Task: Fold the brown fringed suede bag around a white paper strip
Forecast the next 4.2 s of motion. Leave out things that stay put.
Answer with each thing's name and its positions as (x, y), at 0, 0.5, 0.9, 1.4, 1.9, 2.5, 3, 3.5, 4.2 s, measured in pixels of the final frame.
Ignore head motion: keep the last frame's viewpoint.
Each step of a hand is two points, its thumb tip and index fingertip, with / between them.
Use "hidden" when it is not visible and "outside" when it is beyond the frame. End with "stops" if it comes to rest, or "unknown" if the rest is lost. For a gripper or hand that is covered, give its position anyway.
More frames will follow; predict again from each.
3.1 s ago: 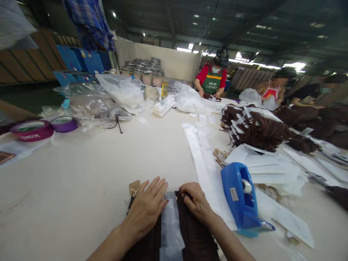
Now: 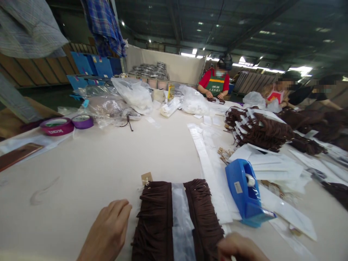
brown fringed suede bag: (180, 225) (179, 221) (180, 220) (178, 216) (177, 214) (178, 214) (177, 207) (177, 201) (172, 201)
left hand: (127, 216)/(135, 212) (147, 212)/(147, 205) (165, 205)/(168, 188) (167, 191)/(171, 177) (141, 219)/(144, 198) (142, 237)/(149, 228) unknown

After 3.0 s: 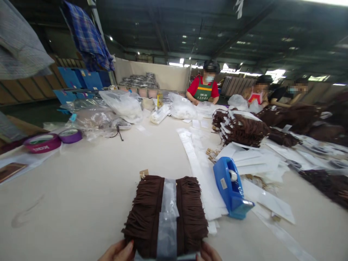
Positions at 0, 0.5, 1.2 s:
brown fringed suede bag: (166, 210) (166, 204) (161, 204)

